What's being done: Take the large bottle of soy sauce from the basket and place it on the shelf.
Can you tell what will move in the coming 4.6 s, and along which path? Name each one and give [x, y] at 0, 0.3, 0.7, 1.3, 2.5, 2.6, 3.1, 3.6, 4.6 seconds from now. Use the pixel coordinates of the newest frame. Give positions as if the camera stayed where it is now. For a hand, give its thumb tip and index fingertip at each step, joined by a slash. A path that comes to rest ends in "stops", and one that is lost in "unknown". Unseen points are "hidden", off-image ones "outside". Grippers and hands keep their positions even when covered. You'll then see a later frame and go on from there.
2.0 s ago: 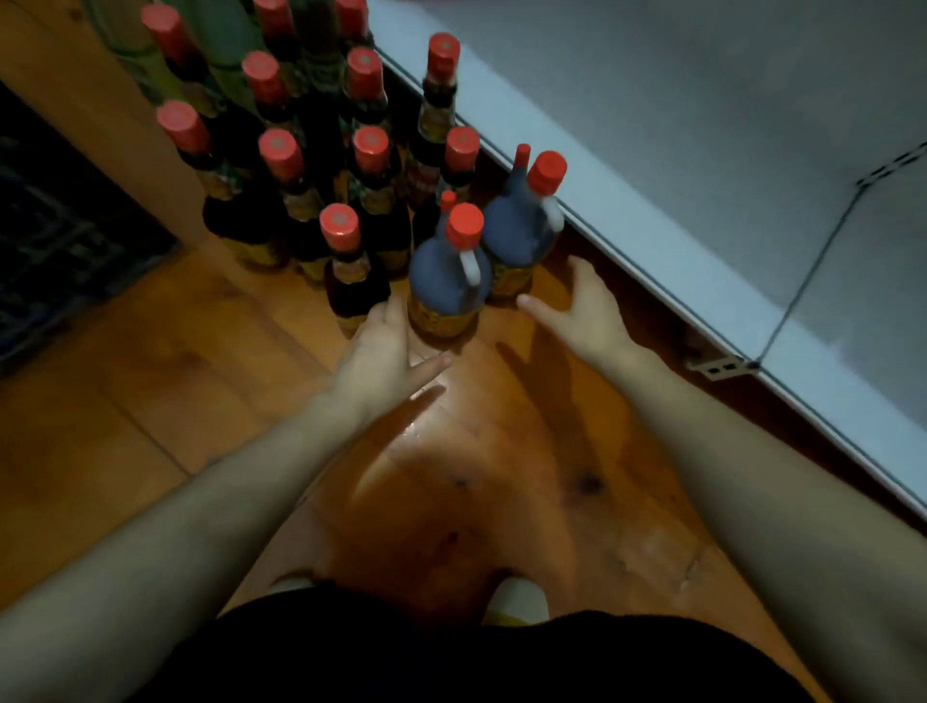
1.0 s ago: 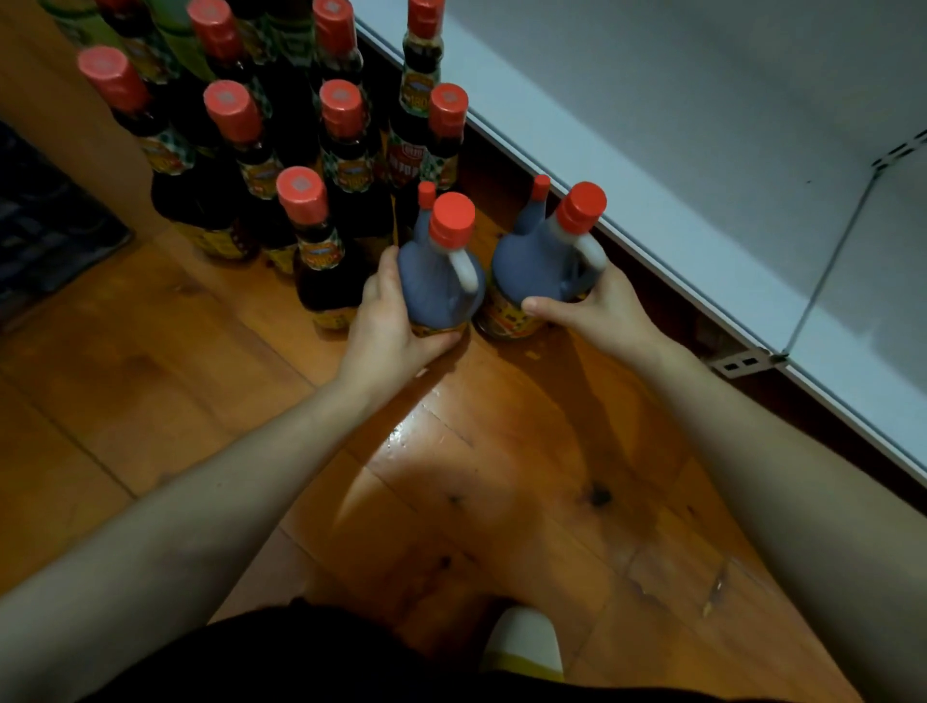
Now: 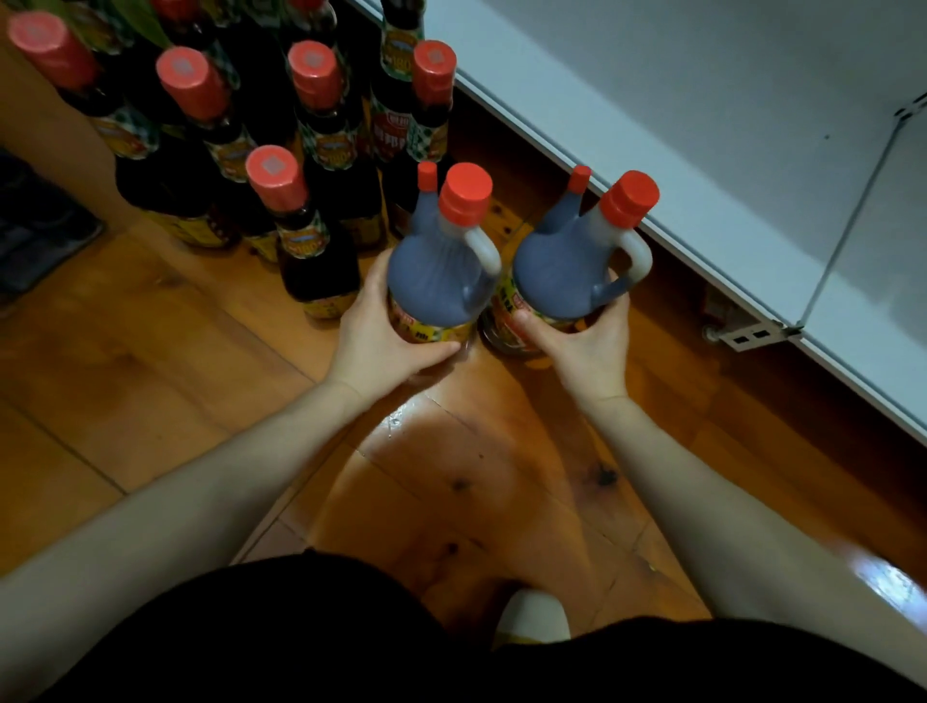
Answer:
large soy sauce jug with handle: [439, 268] [433, 211] hidden hidden hidden hidden hidden hidden hidden
large soy sauce jug with handle: [565, 272] [652, 274] hidden hidden hidden hidden hidden hidden hidden
left hand: [457, 340]/[399, 245] [486, 346]/[381, 194] unknown
right hand: [517, 315]/[585, 267] [589, 346]/[680, 275] unknown

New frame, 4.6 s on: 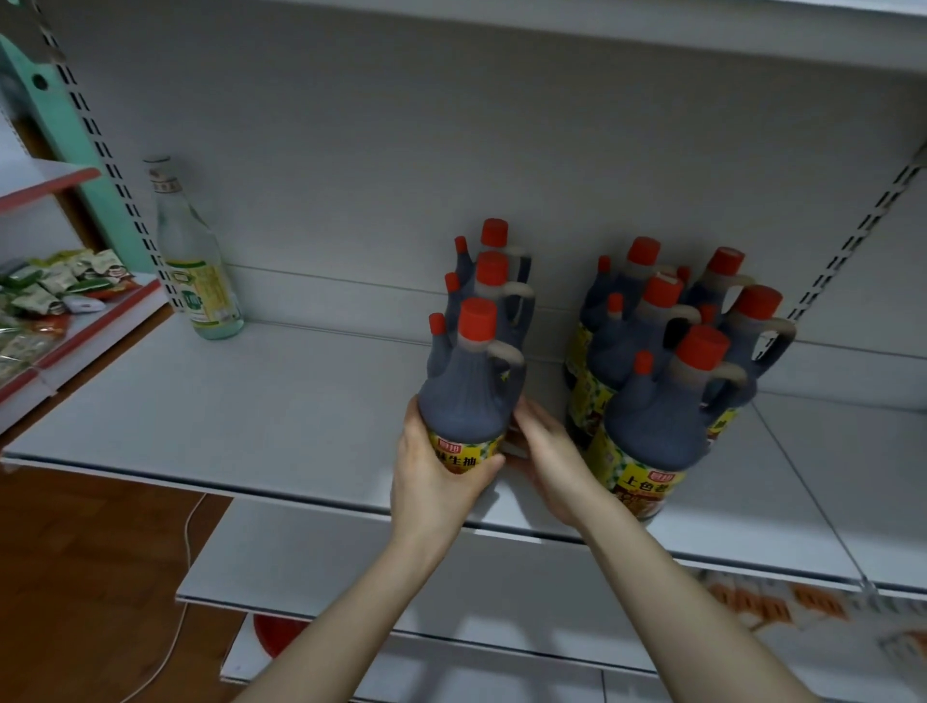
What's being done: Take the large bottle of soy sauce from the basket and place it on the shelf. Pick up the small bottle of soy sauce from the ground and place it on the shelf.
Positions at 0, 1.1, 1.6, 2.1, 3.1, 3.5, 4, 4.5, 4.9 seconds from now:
left hand: [507, 462]/[447, 389] [475, 480]/[463, 380] [478, 483]/[460, 382] [475, 478]/[455, 385] [375, 655]/[343, 600] outside outside outside outside
right hand: [506, 392]/[482, 386] [468, 456]/[495, 384] [467, 457]/[492, 389] [465, 457]/[489, 395] [493, 596]/[516, 541] [493, 700]/[499, 626] outside outside outside

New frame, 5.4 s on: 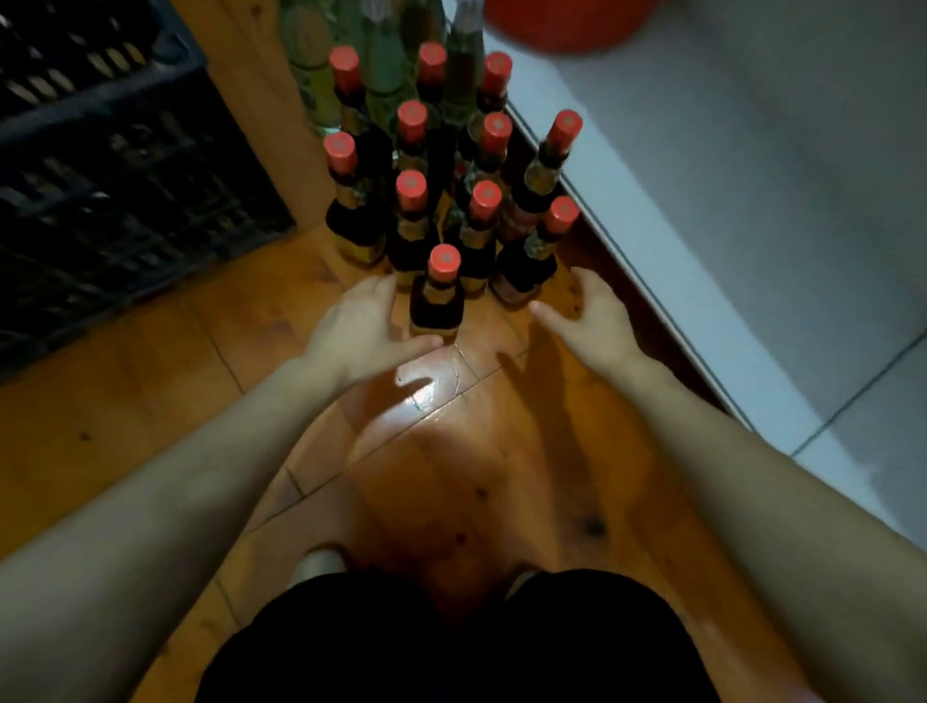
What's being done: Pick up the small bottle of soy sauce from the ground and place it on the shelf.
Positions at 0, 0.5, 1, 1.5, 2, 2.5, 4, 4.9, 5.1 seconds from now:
small yellow-label soy sauce bottle: [437, 297] [440, 294] [443, 293] [417, 269] hidden hidden hidden hidden hidden
small yellow-label soy sauce bottle: [529, 258] [527, 263] [531, 257] [593, 282] hidden hidden hidden hidden hidden
left hand: [441, 338]/[403, 273] [445, 339]/[428, 262] [450, 334]/[437, 264] [452, 322]/[407, 240] unknown
right hand: [530, 302]/[570, 263] [514, 276]/[560, 239] [501, 279]/[546, 238] [544, 304]/[594, 266] unknown

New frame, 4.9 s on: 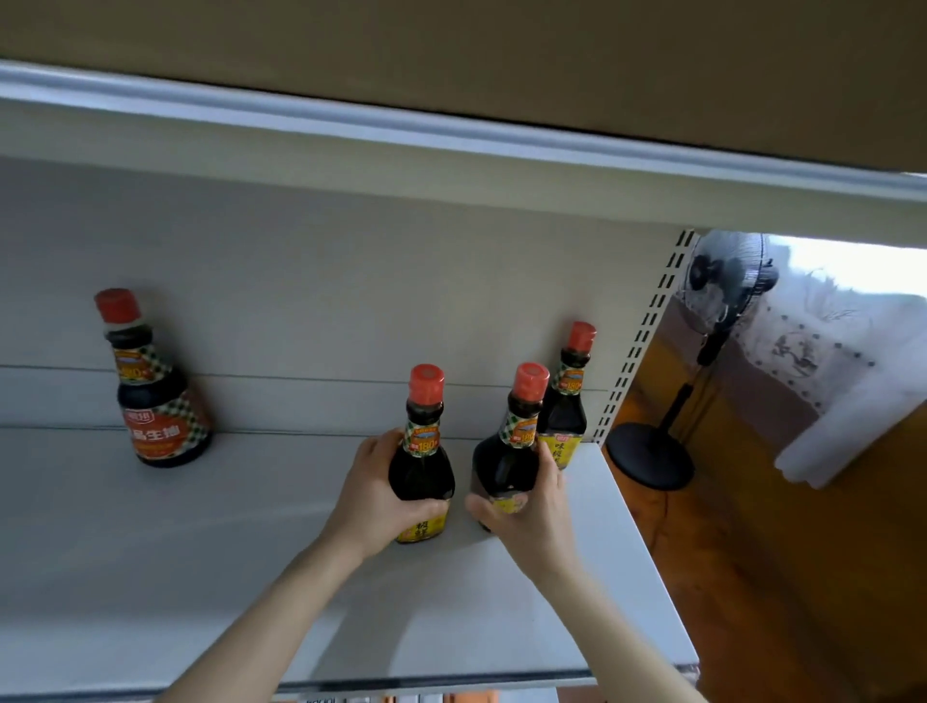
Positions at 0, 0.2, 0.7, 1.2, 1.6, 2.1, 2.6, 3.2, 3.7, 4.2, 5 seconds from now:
small yellow-label soy sauce bottle: [422, 464] [419, 462] [432, 415] [445, 404] [447, 398] [449, 398] [450, 398] [449, 398] [450, 398] [447, 401] hidden
small yellow-label soy sauce bottle: [508, 457] [510, 457] [509, 419] [507, 407] [505, 402] [504, 403] [506, 403] [505, 400] [505, 400] [505, 400] hidden
left hand: [448, 506]/[424, 445] [442, 525]/[409, 443] [442, 470]/[417, 397] [450, 457]/[420, 387] [452, 450]/[428, 382] [453, 445]/[428, 377] [453, 445]/[429, 376] [447, 456]/[417, 396] [445, 453]/[414, 397] [291, 539]/[265, 532] unknown
right hand: [464, 499]/[523, 443] [483, 513]/[521, 468] [482, 462]/[517, 464] [481, 443]/[515, 456] [483, 450]/[509, 460] [482, 448]/[509, 457] [484, 449]/[515, 449] [533, 460]/[575, 444] [534, 449]/[566, 443] [452, 493]/[473, 481] outside

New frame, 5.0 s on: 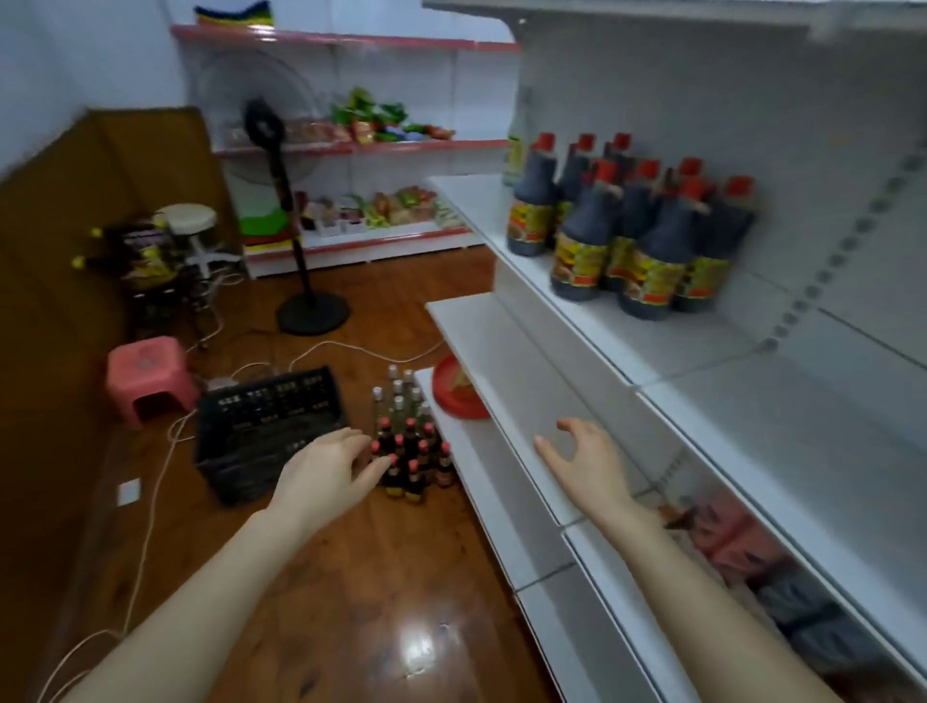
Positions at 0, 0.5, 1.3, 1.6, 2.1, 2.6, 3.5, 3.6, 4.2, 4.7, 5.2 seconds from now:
small yellow-label soy sauce bottle: [394, 480] [394, 480] [394, 480] [394, 480] [394, 480] [395, 475] [382, 455] [377, 443] [354, 343] [345, 290] [412, 346]
small yellow-label soy sauce bottle: [414, 483] [414, 483] [414, 483] [414, 483] [414, 483] [414, 480] [409, 469] [405, 458] [394, 358] [370, 314] [490, 475]
left hand: [388, 453]/[372, 431] [329, 370]/[313, 366] [340, 388]/[336, 388] [355, 451]/[352, 444] [382, 488]/[381, 463] [395, 483]/[397, 462] [382, 457]/[385, 445] [377, 444]/[381, 432] [353, 343]/[363, 330] [339, 294]/[361, 271] [390, 349]/[446, 323]
right hand: [538, 436]/[557, 424] [429, 345]/[444, 344] [396, 390]/[414, 393] [398, 451]/[415, 447] [406, 493]/[426, 476] [405, 483]/[422, 470] [402, 466]/[416, 458] [398, 457]/[411, 449] [387, 354]/[402, 347] [364, 307]/[383, 301] [481, 452]/[517, 459]

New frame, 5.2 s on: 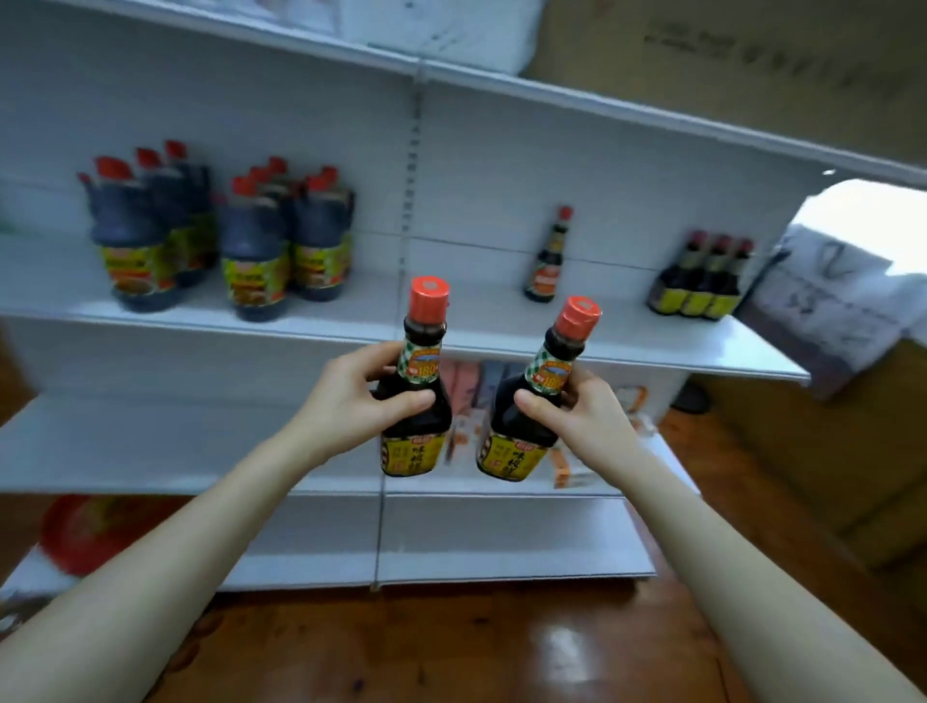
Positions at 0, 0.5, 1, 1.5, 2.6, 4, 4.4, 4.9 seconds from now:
small yellow-label soy sauce bottle: [417, 388] [681, 338] [710, 291] [728, 294] [722, 289] [701, 298] stops
small yellow-label soy sauce bottle: [532, 400] [790, 376] [790, 311] [798, 297] [755, 291] [738, 298] stops
left hand: [433, 395]/[432, 350] [698, 340]/[704, 312] [720, 293]/[730, 273] [741, 292]/[740, 277] [729, 290]/[730, 276] [706, 326]/[689, 296] stops
right hand: [516, 397]/[526, 383] [765, 367]/[770, 362] [773, 309]/[777, 303] [780, 297]/[784, 290] [741, 293]/[738, 289] [726, 331]/[727, 313] stops

